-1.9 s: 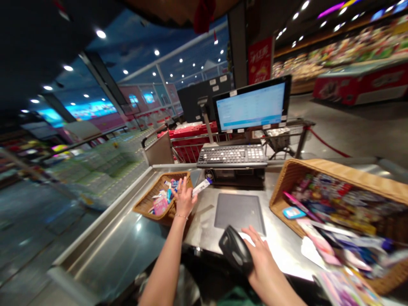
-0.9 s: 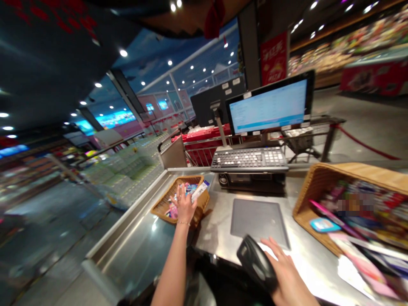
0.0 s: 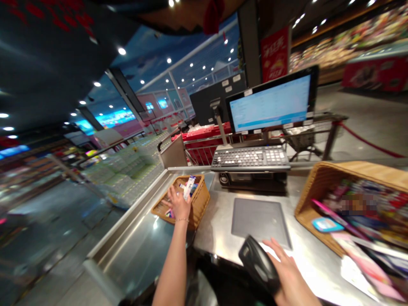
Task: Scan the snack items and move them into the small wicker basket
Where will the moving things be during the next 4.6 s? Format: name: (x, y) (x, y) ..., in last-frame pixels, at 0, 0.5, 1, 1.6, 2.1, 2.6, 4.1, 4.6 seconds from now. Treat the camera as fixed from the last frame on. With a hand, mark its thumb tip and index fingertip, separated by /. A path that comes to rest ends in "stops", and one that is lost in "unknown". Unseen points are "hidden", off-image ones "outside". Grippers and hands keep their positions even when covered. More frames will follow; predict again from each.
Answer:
black handheld barcode scanner: (259, 264) (260, 264) (262, 265) (264, 264) (267, 264) (268, 264) (276, 264) (280, 264)
long white and blue snack pack: (189, 188) (182, 192) (178, 203) stops
left hand: (187, 195)/(184, 195) (189, 197)/(186, 191) (198, 197)/(197, 192) (204, 199)/(202, 192) (216, 199)/(215, 191) (223, 200)/(222, 191) (247, 205)/(246, 196) (257, 207)/(256, 199)
right hand: (268, 282)/(254, 254) (271, 284)/(257, 255) (272, 284)/(257, 254) (278, 288)/(259, 253) (278, 283)/(263, 254) (280, 281)/(265, 252) (284, 278)/(272, 254) (294, 282)/(276, 253)

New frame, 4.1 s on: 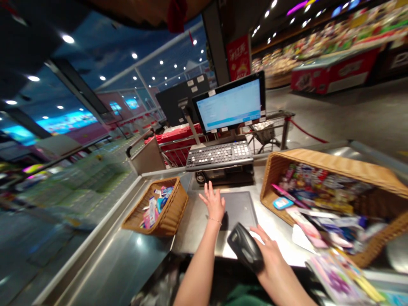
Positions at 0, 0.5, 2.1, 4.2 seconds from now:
black handheld barcode scanner: (245, 247) (248, 247) (267, 243) (269, 240)
left hand: (221, 199)/(220, 191) (230, 200)/(229, 192) (273, 214)/(274, 207) unknown
right hand: (251, 258)/(242, 240) (258, 259)/(245, 238) (274, 253)/(262, 231) (279, 251)/(265, 232)

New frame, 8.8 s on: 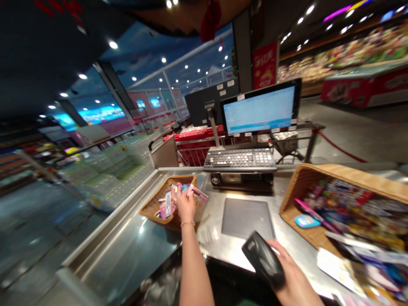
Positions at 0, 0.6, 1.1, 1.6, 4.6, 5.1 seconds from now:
pink snack packet: (198, 193) (191, 194) (185, 193) (181, 192) (167, 199) (167, 199)
left hand: (190, 192)/(192, 193) (182, 193)/(183, 195) (177, 193)/(178, 193) (172, 192)/(173, 193) (213, 198)/(208, 192) (220, 198)/(215, 191)

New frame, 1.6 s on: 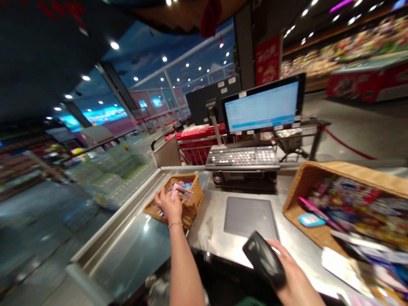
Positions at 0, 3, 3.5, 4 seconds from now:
black handheld barcode scanner: (264, 259) (269, 261) (271, 260) (274, 260)
pink snack packet: (183, 190) (170, 198) stops
left hand: (175, 191)/(176, 192) (215, 197)/(210, 190) (222, 197)/(218, 190) (230, 197)/(226, 190)
right hand: (265, 266)/(257, 248) (270, 269)/(262, 255) unknown

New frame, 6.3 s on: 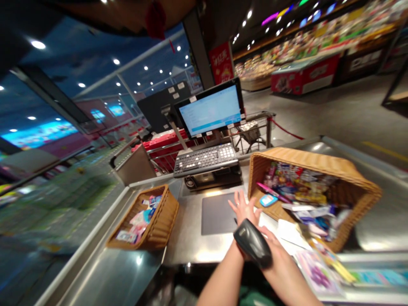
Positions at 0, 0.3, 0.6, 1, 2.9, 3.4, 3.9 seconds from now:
black handheld barcode scanner: hidden (256, 241) (259, 240) (261, 240) (250, 239) (244, 246) (243, 247)
left hand: (259, 211)/(256, 199) (271, 214)/(273, 203) (294, 218)/(292, 204) (294, 207)/(295, 203) unknown

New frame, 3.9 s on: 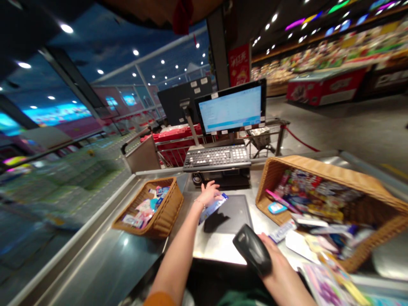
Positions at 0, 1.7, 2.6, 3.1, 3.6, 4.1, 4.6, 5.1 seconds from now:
black handheld barcode scanner: (252, 249) (243, 258) (239, 259) (238, 259) (236, 264) stops
long white and blue snack pack: (214, 207) (200, 207) (181, 205) (171, 205) (162, 207) (152, 211) (142, 216) (141, 216)
left hand: (221, 198)/(222, 199) (209, 198)/(208, 201) (189, 195)/(188, 198) (179, 194)/(179, 197) (170, 195)/(170, 197) (159, 193)/(159, 195) (151, 195)/(151, 197) (153, 196)/(153, 198)
right hand: (257, 256)/(242, 241) (252, 271)/(238, 245) unknown

